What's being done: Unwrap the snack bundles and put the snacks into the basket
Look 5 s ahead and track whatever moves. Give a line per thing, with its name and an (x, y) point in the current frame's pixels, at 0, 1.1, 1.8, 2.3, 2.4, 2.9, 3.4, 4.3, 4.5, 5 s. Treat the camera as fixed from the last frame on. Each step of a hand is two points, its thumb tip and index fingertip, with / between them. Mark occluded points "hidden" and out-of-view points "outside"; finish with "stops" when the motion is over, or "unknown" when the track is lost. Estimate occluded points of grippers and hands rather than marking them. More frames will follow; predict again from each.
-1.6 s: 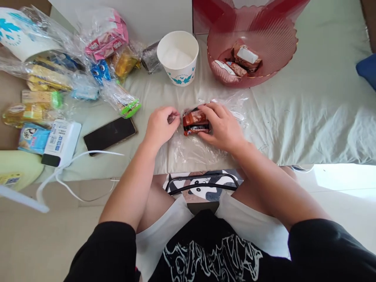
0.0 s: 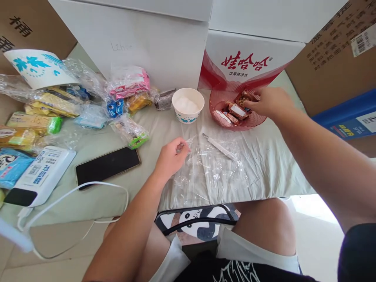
clear plastic wrap: (209, 168) (206, 170) (203, 158) (201, 149) (198, 153) (198, 157) (199, 160) (197, 161) (198, 161) (217, 198)
left hand: (189, 145)/(187, 150) (199, 165)/(193, 166) (195, 174)/(195, 162) (172, 148)/(171, 156) (170, 146)/(165, 155) (174, 156)/(170, 154) (176, 164)/(171, 153) (168, 156)/(167, 159) (173, 154)/(171, 149) (198, 176)/(198, 158)
right hand: (244, 101)/(255, 100) (226, 161)/(226, 159) (232, 152)/(235, 152) (232, 152)/(235, 150) (228, 158)/(229, 154) (223, 149)/(224, 160) (227, 150)/(227, 156) (230, 164)/(237, 175) (230, 172)/(235, 164) (216, 184)/(214, 162)

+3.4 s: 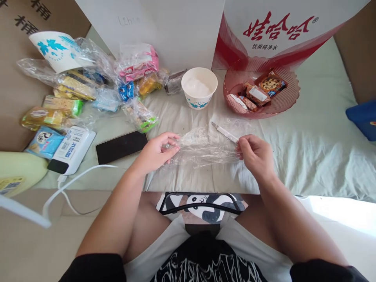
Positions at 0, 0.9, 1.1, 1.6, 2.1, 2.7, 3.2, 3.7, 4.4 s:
clear plastic wrap: (206, 147) (204, 149) (206, 150) (222, 188) (216, 151) (215, 169) (213, 166) (209, 160) (212, 158)
left hand: (181, 150)/(178, 139) (175, 142)/(174, 144) (180, 140)/(178, 135) (203, 163)/(205, 146) (212, 156)/(210, 144) (200, 150)/(196, 152) (200, 145)/(194, 155) (203, 153)/(195, 134) (199, 151)/(199, 148)
right hand: (238, 139)/(236, 145) (240, 154)/(246, 167) (238, 162)/(245, 155) (222, 173)/(222, 151) (224, 147)/(228, 150) (230, 154)/(229, 161) (229, 151)/(226, 162) (225, 151)/(226, 130) (221, 151)/(225, 149)

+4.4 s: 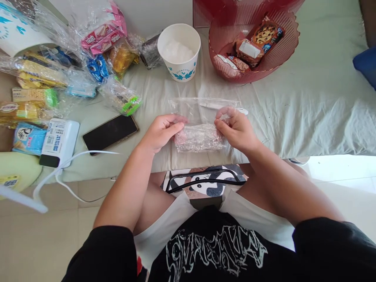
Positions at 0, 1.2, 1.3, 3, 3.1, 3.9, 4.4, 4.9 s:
clear plastic wrap: (201, 132) (203, 118) (202, 122) (177, 47) (177, 49) (177, 49) hidden hidden
dark brown snack packets: (150, 52) (150, 52) (150, 52) (150, 52) (150, 52) outside (197, 116) (196, 117)
clear plastic wrap: (150, 51) (150, 51) (150, 51) (150, 51) (150, 51) outside (196, 120) (196, 118)
left hand: (187, 126)/(188, 124) (201, 135)/(200, 117) (202, 133)/(201, 120) (173, 112)/(175, 128) (173, 112)/(174, 128) (173, 116)/(173, 127) (200, 124)/(193, 104) (192, 118)/(177, 93)
right hand: (209, 121)/(215, 120) (201, 135)/(204, 135) (201, 134)/(201, 135) (168, 18)/(171, 24) (158, 36)/(155, 29) outside (208, 120)/(206, 104) (223, 113)/(222, 105)

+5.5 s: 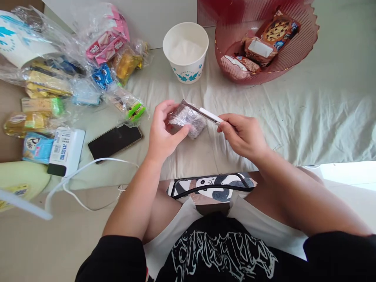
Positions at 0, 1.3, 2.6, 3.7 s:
dark brown snack packets: (188, 119) (208, 136) (211, 130) (211, 134)
clear plastic wrap: (187, 121) (202, 134) (193, 136) (209, 151)
white utility knife: (216, 118) (238, 107) stops
left hand: (194, 127)/(175, 101) (193, 130)/(188, 110) (180, 156)/(177, 160) (188, 127)/(189, 133)
right hand: (218, 122)/(214, 129) (221, 134)/(208, 124) (237, 141)/(231, 137) (216, 141)/(206, 123)

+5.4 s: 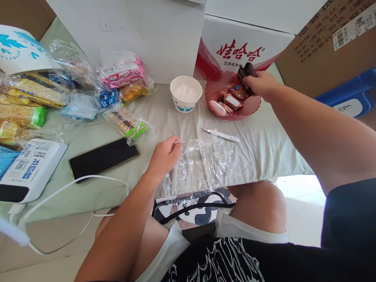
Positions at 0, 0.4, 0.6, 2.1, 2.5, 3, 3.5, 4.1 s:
dark brown snack packets: (247, 74) (237, 87) (237, 87) (244, 92) stops
clear plastic wrap: (201, 166) (201, 166) (201, 165) (200, 156) (201, 152) (203, 152) (206, 147) (208, 180)
left hand: (180, 143)/(180, 151) (181, 143)/(182, 151) (180, 142)/(180, 150) (176, 134)/(168, 131) (173, 131)/(165, 132) (166, 137)/(159, 140) (174, 148)/(171, 138) (183, 149)/(183, 132)
right hand: (242, 78)/(245, 84) (241, 87)/(242, 87) (243, 86)/(238, 83) (228, 146)/(229, 144) (236, 136)/(236, 138) (241, 139)/(238, 140) (236, 140)/(238, 130) (210, 174)/(197, 155)

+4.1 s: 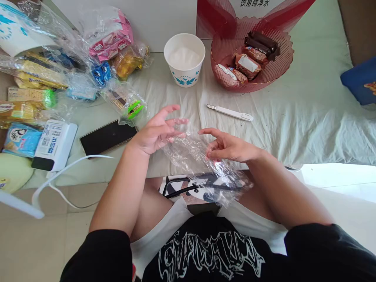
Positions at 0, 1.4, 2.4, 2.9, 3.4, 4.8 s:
clear plastic wrap: (204, 163) (202, 135) (201, 138) (203, 129) (203, 137) (202, 136)
left hand: (177, 128)/(179, 109) (185, 131)/(185, 131) (191, 132)/(190, 126) (188, 132)/(189, 126) (185, 125)/(184, 132) (202, 135)/(198, 129)
right hand: (206, 156)/(195, 136) (221, 134)/(221, 135) (205, 137)/(211, 137) (212, 131)/(215, 131) (225, 121)/(224, 134) (204, 137)/(210, 123)

